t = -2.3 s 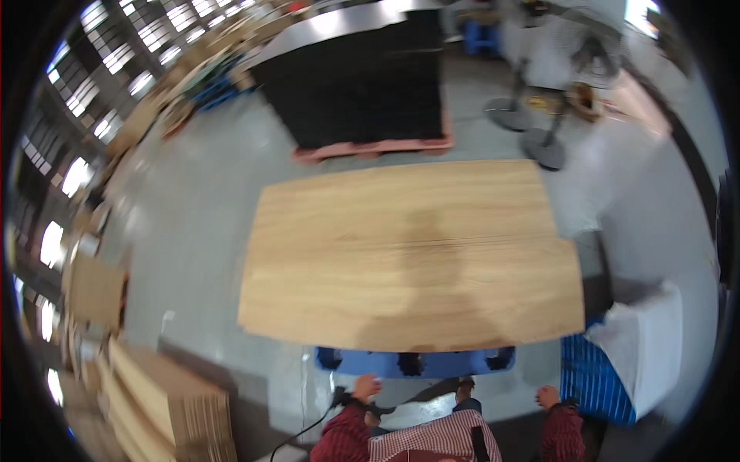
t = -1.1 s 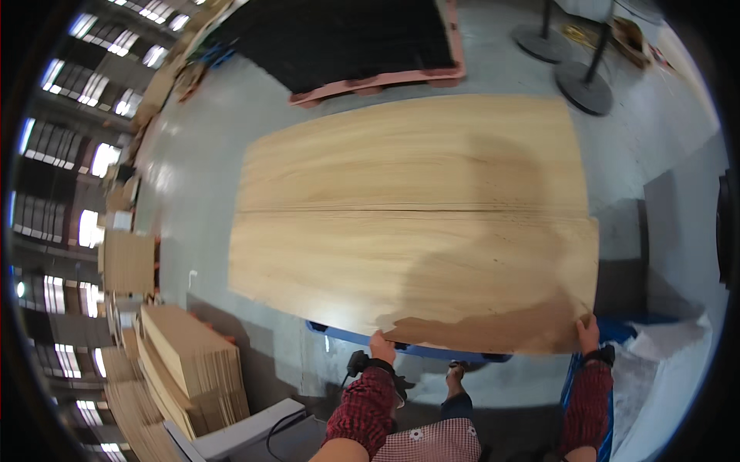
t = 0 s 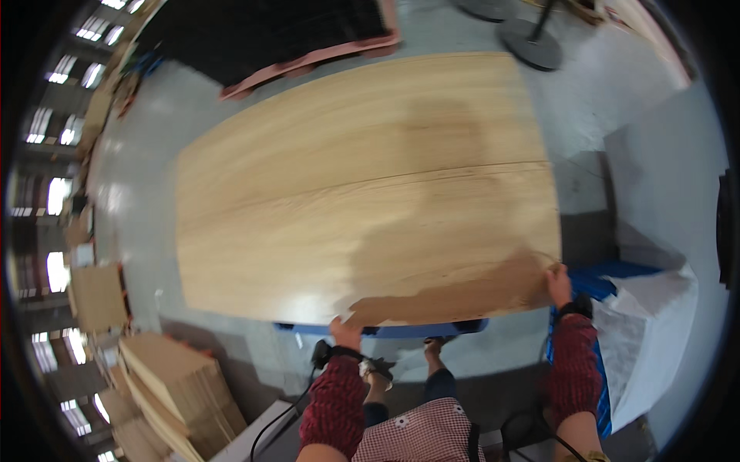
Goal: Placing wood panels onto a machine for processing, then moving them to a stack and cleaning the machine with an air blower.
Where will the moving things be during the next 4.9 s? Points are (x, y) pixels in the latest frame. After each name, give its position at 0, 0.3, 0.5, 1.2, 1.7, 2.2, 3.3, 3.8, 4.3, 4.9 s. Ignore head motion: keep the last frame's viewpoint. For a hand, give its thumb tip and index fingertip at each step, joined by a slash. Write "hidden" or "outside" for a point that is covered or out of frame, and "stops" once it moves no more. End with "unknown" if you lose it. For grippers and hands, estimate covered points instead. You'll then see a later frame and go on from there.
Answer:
light wood panel: (372, 248) (339, 254) (333, 250) hidden hidden hidden hidden hidden hidden hidden
left hand: (364, 320)/(351, 312) (347, 317)/(361, 315) (350, 337)/(361, 331) (263, 426)/(267, 422) (276, 431)/(278, 429) (228, 401)/(237, 399) (237, 405)/(243, 401) (278, 451)/(278, 449) (334, 433)/(334, 431) (368, 446)/(362, 447)
right hand: (553, 273)/(561, 266) (558, 271)/(568, 261) (511, 276)/(515, 261) (307, 373)/(314, 371) (226, 316)/(226, 308) (214, 296)/(211, 286) (221, 355)/(225, 353) (246, 380)/(248, 377) (279, 422)/(283, 421) outside

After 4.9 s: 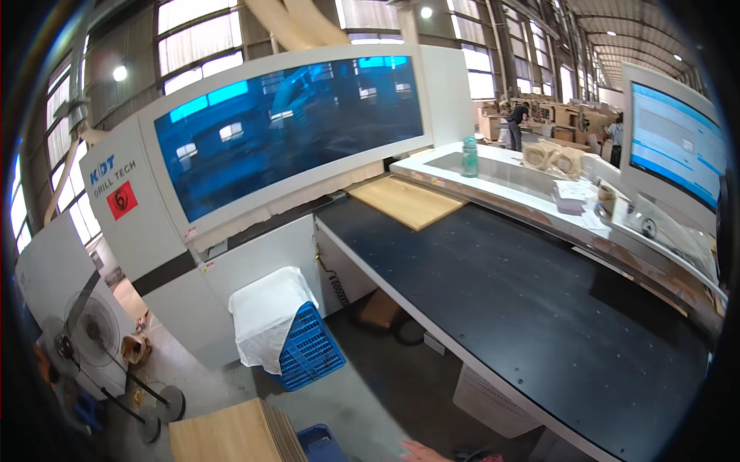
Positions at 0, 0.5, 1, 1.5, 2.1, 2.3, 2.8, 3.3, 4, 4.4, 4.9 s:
brass air blow gun: (320, 260) (320, 260) (320, 260) (320, 260) (329, 265) (333, 268) (345, 275) (364, 265) (371, 298) (368, 206) (331, 183)
left hand: (386, 460)/(395, 461) (318, 385)/(333, 387) (306, 312)/(313, 315) (305, 266)/(305, 260) (326, 246)/(327, 250) (323, 241)/(325, 249) (336, 239)/(338, 243) (345, 222)/(347, 227) (346, 243)/(353, 250) (337, 199)/(347, 202) (335, 220)/(342, 226)
right hand: (405, 456)/(400, 447) (386, 398)/(388, 396) (359, 319)/(360, 321) (348, 309)/(349, 313) (340, 313)/(341, 316) (337, 295)/(348, 291) (333, 269)/(354, 264) (354, 269)/(369, 262) (361, 297)/(371, 294) (347, 207)/(357, 201) (322, 185)/(328, 179)

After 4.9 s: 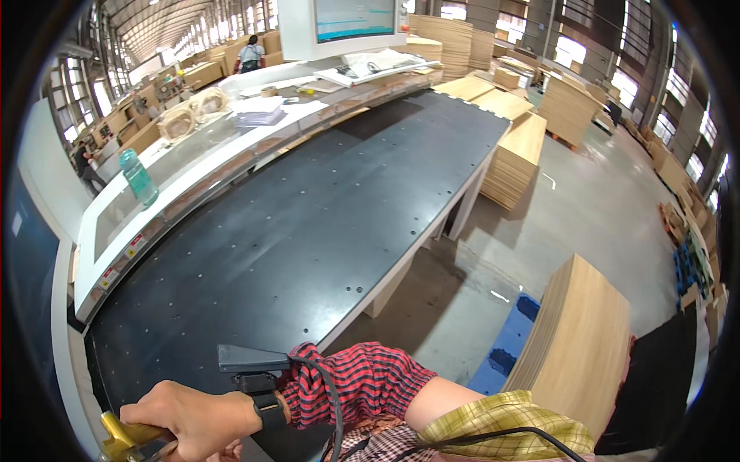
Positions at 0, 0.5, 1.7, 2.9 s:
brass air blow gun: (125, 437) hidden (90, 383) (332, 313)
left hand: (209, 448)/(212, 435) (213, 449)/(216, 439) (218, 455)/(222, 445) (238, 441)/(245, 431)
right hand: (172, 457)/(150, 434) outside/(124, 461) (124, 423)/(94, 388) (332, 308)/(328, 282)

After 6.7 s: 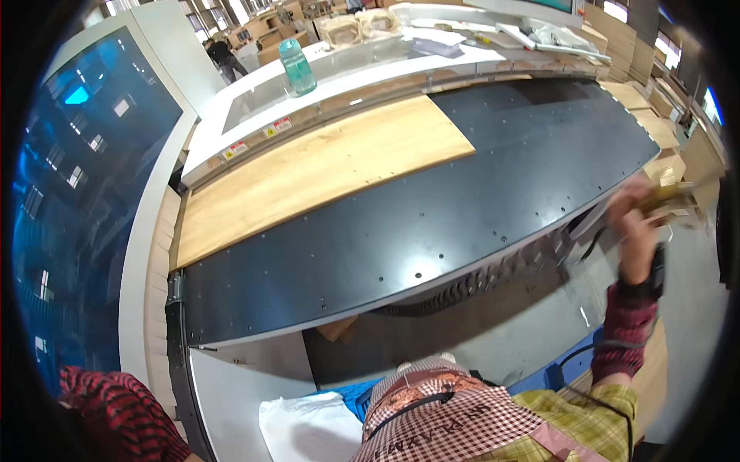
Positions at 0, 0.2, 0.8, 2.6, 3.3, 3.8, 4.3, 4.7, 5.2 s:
light wood panel: (306, 173) (306, 173) (306, 173) (399, 119) (515, 135) (572, 184) (608, 217) (619, 221) (671, 306)
brass air blow gun: (665, 204) (519, 257) (491, 261) hidden hidden hidden hidden hidden hidden
right hand: (639, 205)/(640, 188) (514, 281)/(526, 261) (490, 288)/(511, 273) (427, 194)/(429, 175) (473, 244)/(476, 211) (537, 261)/(536, 255) (539, 264)/(531, 255) (535, 267)/(527, 257) (578, 312)/(571, 307)

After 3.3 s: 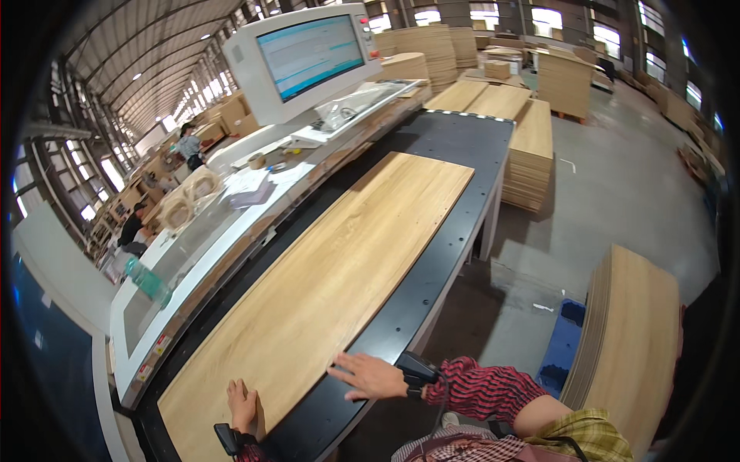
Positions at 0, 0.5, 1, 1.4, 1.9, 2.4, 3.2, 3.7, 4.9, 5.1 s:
light wood panel: (324, 283) (401, 296) (462, 296) (477, 290) (601, 296) (688, 333) (665, 350) (668, 376) (636, 221) (636, 221)
left hand: (252, 393)/(239, 381) (253, 337)/(244, 330) (267, 324)/(262, 327) (268, 315)/(263, 326) unknown
right hand: (348, 395)/(333, 368) (417, 374)/(416, 365) (425, 369)/(418, 360) (424, 373)/(416, 361) (510, 356)/(501, 353) (606, 386)/(599, 381) (554, 428)/(551, 420) (578, 410)/(575, 404) (589, 281)/(586, 285) (589, 294)/(589, 296)

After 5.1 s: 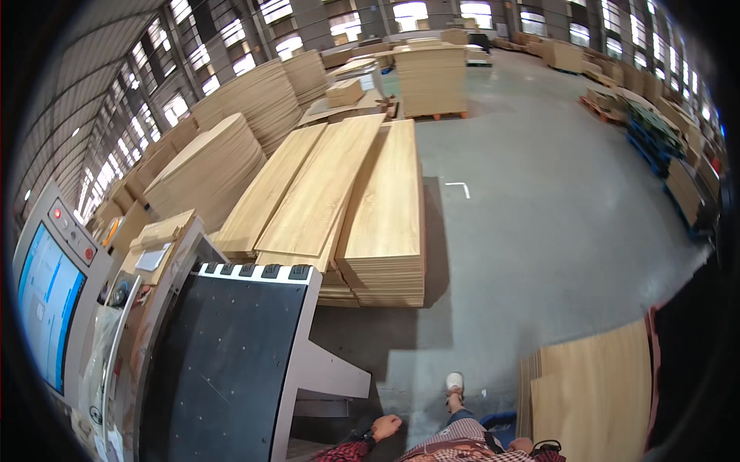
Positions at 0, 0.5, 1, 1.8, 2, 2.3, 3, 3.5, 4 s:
light wood panel: (324, 185) (324, 185) (324, 185) (309, 177) (303, 167) (306, 169) (308, 165) (293, 145) (260, 141)
left hand: (400, 418)/(400, 421) (417, 331)/(419, 333) (319, 265)/(325, 259) (343, 268)/(335, 275) (335, 263)/(325, 273) (323, 260)/(314, 272) (325, 259)/(328, 260) (311, 228)/(316, 232) (265, 265)/(269, 267)
right hand: (508, 446)/(509, 445) (437, 283)/(438, 288) (410, 293)/(410, 297) (342, 224)/(347, 230) (341, 218)/(345, 224) (343, 220)/(346, 226) (351, 217)/(351, 221) (346, 187)/(345, 192) (327, 198)/(319, 192)

